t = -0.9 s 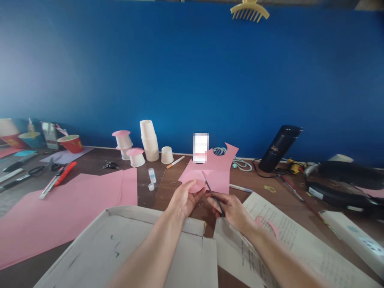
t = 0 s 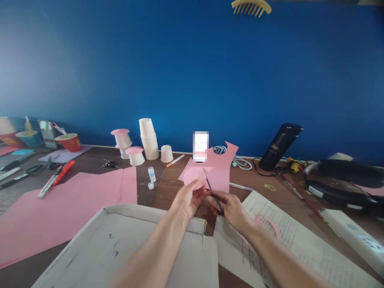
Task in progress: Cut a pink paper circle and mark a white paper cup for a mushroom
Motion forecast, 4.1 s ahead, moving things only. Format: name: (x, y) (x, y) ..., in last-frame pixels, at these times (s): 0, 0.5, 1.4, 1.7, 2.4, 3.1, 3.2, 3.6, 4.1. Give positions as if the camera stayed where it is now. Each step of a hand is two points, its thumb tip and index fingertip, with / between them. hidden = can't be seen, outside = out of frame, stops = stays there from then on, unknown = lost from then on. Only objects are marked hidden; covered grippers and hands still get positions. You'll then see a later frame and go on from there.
right hand: (208, 197)/(204, 196) (209, 197)/(203, 195) (211, 196)/(205, 196) (210, 196)/(204, 196) (210, 197)/(206, 200) (211, 197)/(209, 202) stops

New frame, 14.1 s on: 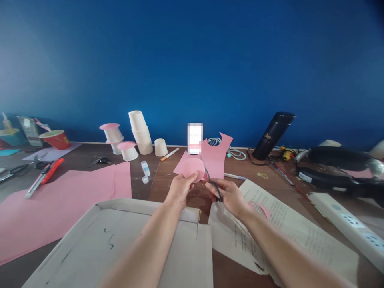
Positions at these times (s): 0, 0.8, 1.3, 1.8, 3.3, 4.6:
right hand: (206, 184)/(202, 185) (206, 184)/(206, 191) (206, 184)/(205, 190) (204, 184)/(201, 186) (207, 184)/(206, 190) (205, 185)/(204, 189)

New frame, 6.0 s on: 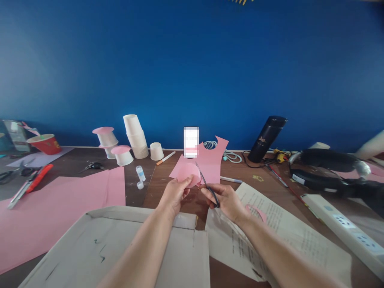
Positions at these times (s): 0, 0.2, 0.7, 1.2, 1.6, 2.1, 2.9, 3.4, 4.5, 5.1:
right hand: (202, 189)/(202, 196) (201, 189)/(199, 193) (202, 190)/(201, 195) (202, 190)/(203, 198) (201, 189)/(203, 199) (202, 188)/(199, 192) (202, 188)/(205, 198) (202, 189)/(200, 192) stops

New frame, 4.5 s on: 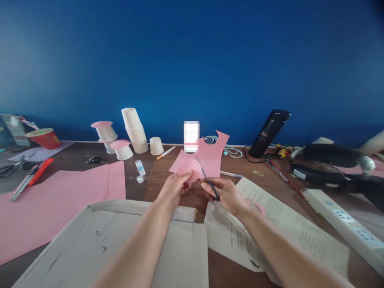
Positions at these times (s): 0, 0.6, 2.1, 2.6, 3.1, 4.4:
pink paper circle: (190, 170) (189, 170) (199, 174) (205, 175) (202, 171) (191, 166)
black-handled scissors: (206, 179) (206, 179) (218, 171) (221, 172) (216, 173) (208, 175)
left hand: (193, 170)/(192, 171) (194, 170)/(193, 171) (205, 179)/(206, 175) (206, 177)/(205, 172) (205, 174)/(204, 173) (193, 168)/(191, 167)
right hand: (202, 183)/(198, 183) (201, 183)/(199, 185) (210, 177)/(211, 168) (212, 174)/(214, 168) (208, 179)/(208, 172) (207, 177)/(200, 174)

